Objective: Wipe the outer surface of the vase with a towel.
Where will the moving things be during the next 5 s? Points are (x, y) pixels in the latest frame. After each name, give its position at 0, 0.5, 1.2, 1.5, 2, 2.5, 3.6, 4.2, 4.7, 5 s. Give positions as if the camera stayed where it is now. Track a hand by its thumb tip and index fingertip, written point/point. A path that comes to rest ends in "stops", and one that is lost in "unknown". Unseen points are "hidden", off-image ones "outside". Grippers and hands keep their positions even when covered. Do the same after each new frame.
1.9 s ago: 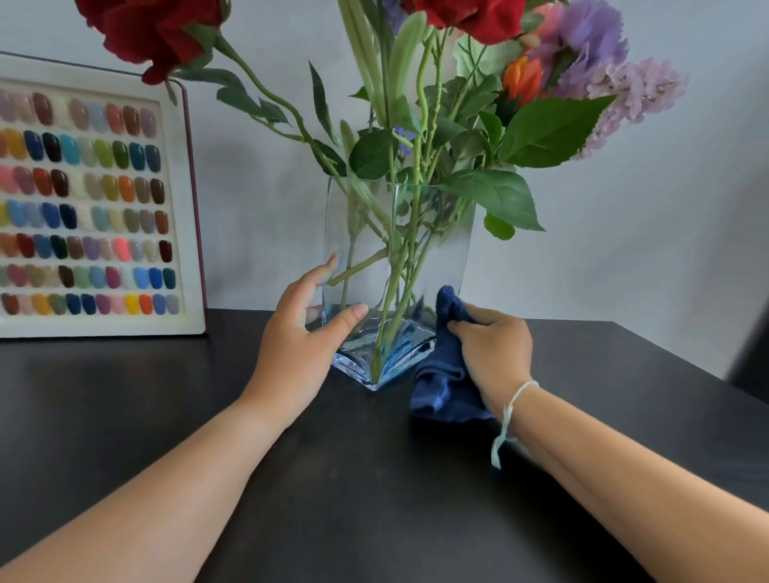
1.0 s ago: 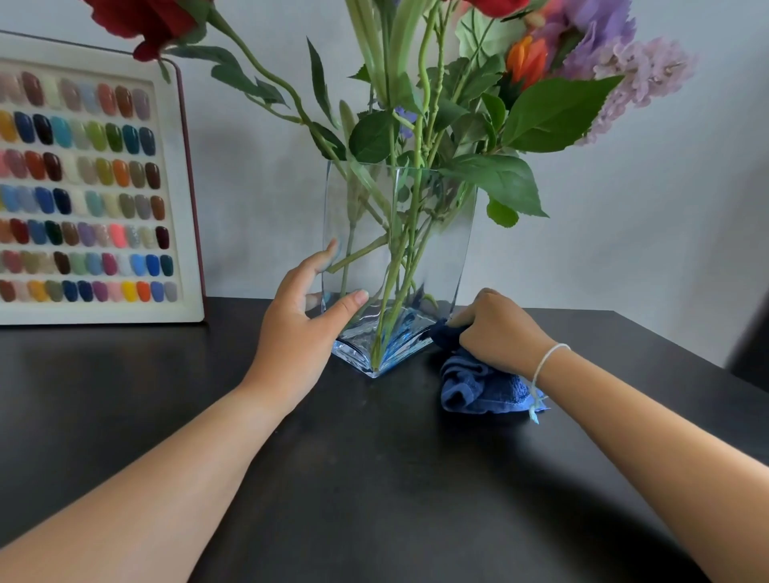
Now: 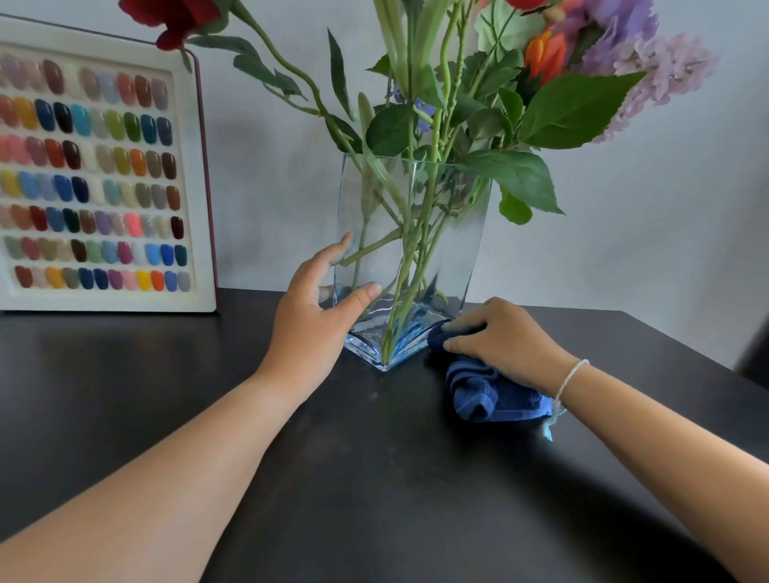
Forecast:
blue towel: (488, 388) (482, 400) (459, 431) (479, 390) (453, 442) (468, 401) (465, 418) (453, 406) (457, 391) (455, 308)
right hand: (443, 335)/(437, 322) (450, 333)/(439, 336) (413, 351)/(397, 351) (456, 328)/(440, 323) (408, 354)/(392, 349) (439, 328)/(431, 314) (413, 348)/(394, 340) (419, 315)/(409, 296) (420, 302)/(401, 292) (457, 217)/(450, 196)

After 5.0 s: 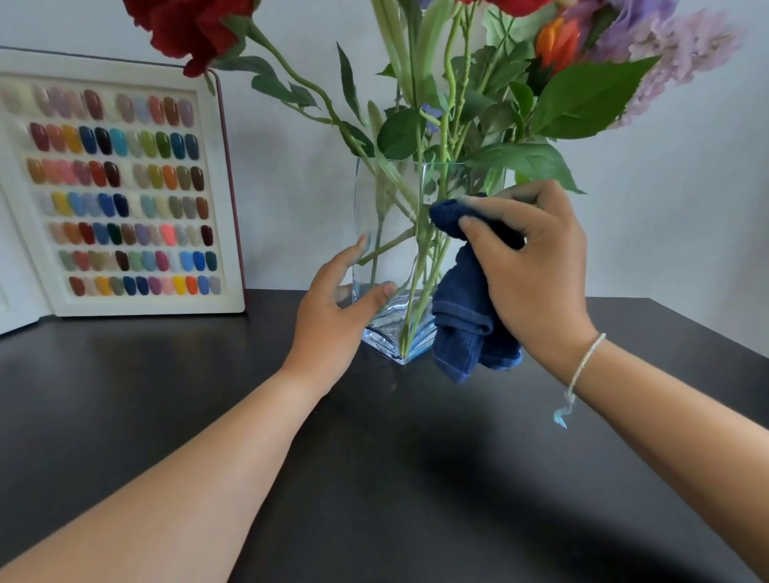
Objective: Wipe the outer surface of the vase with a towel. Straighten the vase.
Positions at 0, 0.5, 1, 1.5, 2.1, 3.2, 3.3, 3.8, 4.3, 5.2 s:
blue towel: (469, 301) (472, 392) (491, 393) (513, 362) (490, 384) (640, 406) (732, 452) hidden hidden outside
left hand: (395, 283)/(372, 227) (393, 279)/(369, 225) (415, 294)/(369, 224) (416, 302)/(368, 227) (413, 297)/(366, 223) (563, 299)/(593, 223) (615, 328)/(676, 233) unknown
right hand: (467, 212)/(460, 191) (434, 309)/(425, 290) (443, 332)/(428, 324) (489, 312)/(472, 309) (455, 326)/(439, 324) (700, 304)/(634, 285) outside/(686, 291) unknown

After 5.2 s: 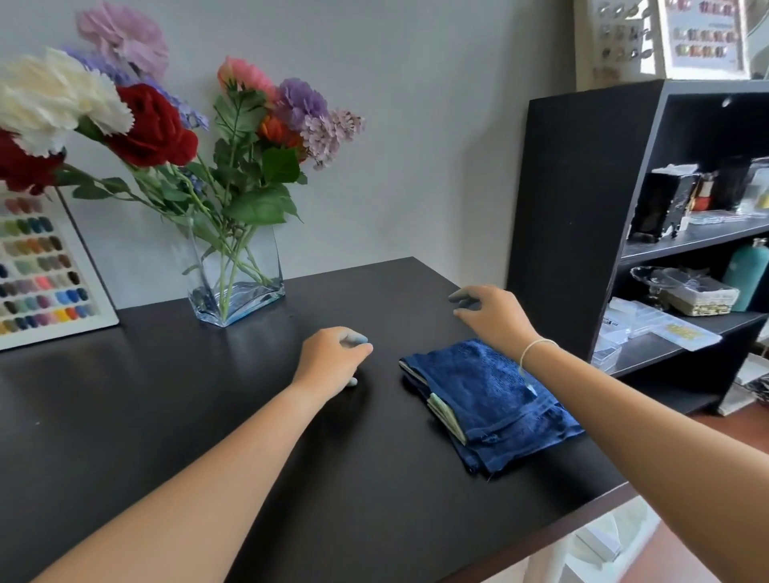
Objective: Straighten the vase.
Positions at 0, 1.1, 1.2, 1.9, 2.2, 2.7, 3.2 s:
left hand: (368, 342)/(368, 340) (218, 294)/(184, 278) (220, 292)/(189, 274) (199, 296)/(181, 277) (189, 293)/(179, 275) stops
right hand: (458, 309)/(448, 301) (275, 269)/(289, 252) (274, 267)/(287, 252) (275, 277)/(276, 268) stops

